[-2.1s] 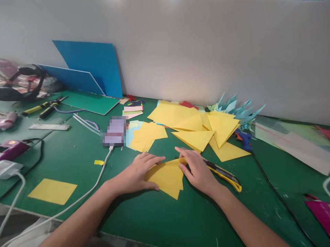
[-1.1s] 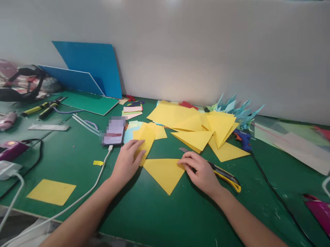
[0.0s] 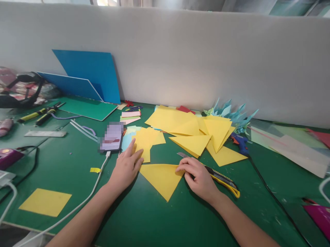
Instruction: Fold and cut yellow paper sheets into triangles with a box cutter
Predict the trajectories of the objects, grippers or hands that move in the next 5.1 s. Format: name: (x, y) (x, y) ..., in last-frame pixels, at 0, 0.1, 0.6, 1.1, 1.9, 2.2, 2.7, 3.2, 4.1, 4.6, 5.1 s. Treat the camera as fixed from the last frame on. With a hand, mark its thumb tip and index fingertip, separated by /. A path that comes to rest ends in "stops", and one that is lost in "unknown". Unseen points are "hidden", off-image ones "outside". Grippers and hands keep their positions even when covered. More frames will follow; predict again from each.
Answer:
yellow paper sheet with diagonal crease: (164, 178) (164, 179) (167, 173) (170, 166) (169, 170) (167, 170) (165, 169) (165, 169) (161, 166) stops
yellow paper offcut strip: (143, 146) (144, 138) stops
yellow and black box cutter: (221, 179) (221, 179) (221, 179) (221, 179) (221, 179) (221, 179) (221, 179) (221, 179) (211, 161) (240, 167) (240, 170)
stack of yellow paper triangles: (218, 131) (218, 131) (218, 131) (218, 131) (218, 131) (218, 131) (218, 131) (218, 131) (218, 131) (218, 130) (211, 128)
flat yellow paper triangle: (225, 156) (225, 156) (225, 156) (225, 156) (225, 156) (225, 156) (225, 156) (225, 156) (225, 156) (222, 155) (211, 152)
left hand: (141, 157)/(143, 152) (141, 157)/(144, 152) (153, 166)/(155, 160) (160, 172)/(158, 163) (153, 179)/(161, 160) (157, 174)/(156, 158) (159, 171)/(154, 157) (159, 171)/(153, 158) (154, 166)/(149, 154) stops
right hand: (188, 170)/(177, 173) (187, 171)/(177, 173) (188, 161)/(186, 149) (178, 169)/(173, 154) (177, 173)/(174, 155) (177, 176)/(173, 157) (177, 176)/(173, 157) (177, 177)/(173, 157) (208, 160)/(206, 154) (232, 156)/(237, 146) (231, 153)/(235, 141)

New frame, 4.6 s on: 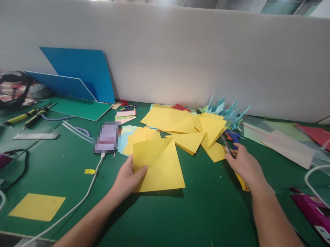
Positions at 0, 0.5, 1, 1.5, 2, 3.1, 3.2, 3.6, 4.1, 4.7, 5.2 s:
yellow paper sheet with diagonal crease: (157, 165) (158, 166) (157, 166) (158, 166) (157, 166) (161, 172) (161, 172) (158, 189) (161, 194) (163, 191) (161, 192)
yellow and black box cutter: (233, 163) (233, 166) (225, 165) (223, 149) (222, 158) (232, 158) stops
folded yellow paper triangle: (189, 141) (189, 141) (189, 141) (189, 141) (189, 141) (189, 141) (189, 141) (189, 141) (170, 146) (177, 140) (185, 142)
stack of yellow paper triangles: (212, 128) (204, 125) stops
flat yellow paper triangle: (216, 152) (206, 149) (199, 147) (195, 147) (192, 154) stops
left hand: (150, 167)/(145, 154) (150, 167)/(145, 153) (150, 167)/(146, 154) (150, 167)/(146, 154) (150, 167)/(146, 154) (156, 171)/(153, 159) (155, 170)/(154, 159) (151, 167)/(150, 154) (148, 174)/(155, 169) (148, 173)/(157, 170) (146, 173)/(155, 173)
right hand: (226, 153)/(230, 143) (224, 150)/(228, 138) (220, 149)/(222, 141) (199, 154)/(194, 149) (219, 158)/(221, 150) (181, 175)/(170, 176) (181, 180)/(170, 178) (177, 191)/(169, 187) (182, 150)/(174, 142) (185, 135)/(175, 128) (155, 147)/(151, 145)

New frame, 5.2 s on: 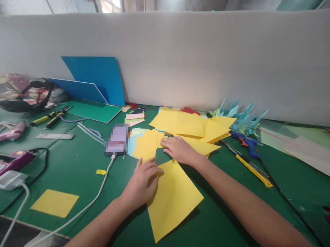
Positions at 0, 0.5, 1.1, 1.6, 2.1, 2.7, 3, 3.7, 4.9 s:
yellow paper sheet with diagonal crease: (171, 197) (172, 195) (164, 182) (167, 187) (163, 190) (174, 187) (180, 180) (180, 184) (180, 186)
left hand: (155, 176)/(164, 176) (155, 175)/(163, 175) (149, 165)/(156, 166) (152, 167)/(158, 166) (157, 174)/(163, 175) (171, 182)/(167, 188) (175, 182)/(171, 183) (177, 174)/(169, 171) (179, 173)/(170, 173)
right hand: (164, 149)/(160, 147) (164, 141)/(159, 142) (186, 168)/(171, 162) (189, 177)/(177, 169) (185, 184)/(181, 188) (186, 171)/(186, 156) (184, 184)/(174, 174) (181, 180)/(174, 175) (198, 156)/(198, 145)

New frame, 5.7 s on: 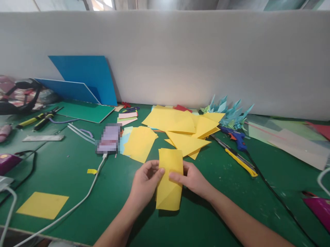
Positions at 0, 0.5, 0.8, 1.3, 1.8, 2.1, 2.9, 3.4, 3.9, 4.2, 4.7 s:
yellow paper sheet with diagonal crease: (170, 179) (170, 178) (170, 179) (173, 182) (173, 180) (173, 179) (169, 178) (169, 176) (171, 183) (169, 184) (163, 179)
left hand: (168, 170)/(163, 166) (168, 169)/(163, 168) (169, 169)/(164, 167) (171, 172)/(166, 168) (170, 172)/(162, 167) (169, 172)/(159, 171) (161, 175)/(162, 170) (161, 174)/(163, 162) (163, 180)/(167, 163) (162, 182)/(169, 167) (153, 179)/(162, 164)
right hand: (169, 172)/(163, 166) (185, 152)/(180, 146) (190, 147)/(193, 138) (172, 171)/(166, 171) (169, 171)/(165, 169) (170, 170)/(166, 169) (170, 171)/(168, 167) (171, 169)/(179, 174) (175, 164)/(181, 171) (177, 163)/(183, 171) (179, 160)/(180, 161)

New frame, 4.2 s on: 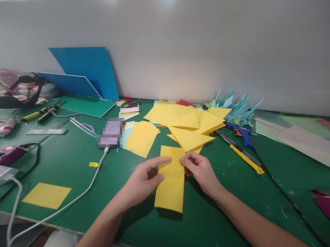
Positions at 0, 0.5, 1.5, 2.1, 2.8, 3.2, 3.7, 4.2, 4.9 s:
yellow paper sheet with diagonal crease: (171, 178) (164, 174) (165, 164) (168, 164) (162, 170) stops
left hand: (163, 177)/(171, 162) (154, 173)/(163, 159) (163, 168)/(160, 149) (165, 174)/(160, 150) (152, 176)/(157, 155) (151, 177)/(156, 156) (152, 177)/(159, 172) (151, 177)/(159, 171) (160, 188)/(157, 176)
right hand: (178, 158)/(185, 166) (181, 154)/(182, 156) (172, 167)/(178, 162) (171, 170)/(179, 161) (172, 166)/(168, 166) (170, 168)/(166, 169) (166, 176)/(167, 170) (167, 196)/(167, 170) (166, 172)/(170, 177)

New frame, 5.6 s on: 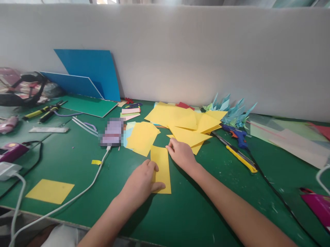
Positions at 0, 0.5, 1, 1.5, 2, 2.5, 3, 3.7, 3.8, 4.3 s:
yellow paper sheet with diagonal crease: (161, 169) (167, 166) (161, 180) (162, 165) (165, 176) (168, 170) (168, 169) (169, 169) (169, 169) (167, 160)
left hand: (161, 185)/(157, 174) (167, 171)/(165, 161) (165, 163)/(163, 157) (162, 156)/(164, 156) (168, 168)/(165, 161) (168, 166)/(166, 163) (165, 161)/(167, 165) (168, 162)/(169, 163) (167, 162)/(168, 163) (160, 166)/(174, 164)
right hand: (168, 147)/(168, 150) (170, 166)/(163, 157) (169, 175)/(163, 175) (171, 166)/(174, 176) (169, 166)/(179, 174) (172, 160)/(174, 165) (171, 161)/(172, 162) (172, 160)/(172, 161) (173, 160)/(172, 161) (179, 157)/(175, 154)

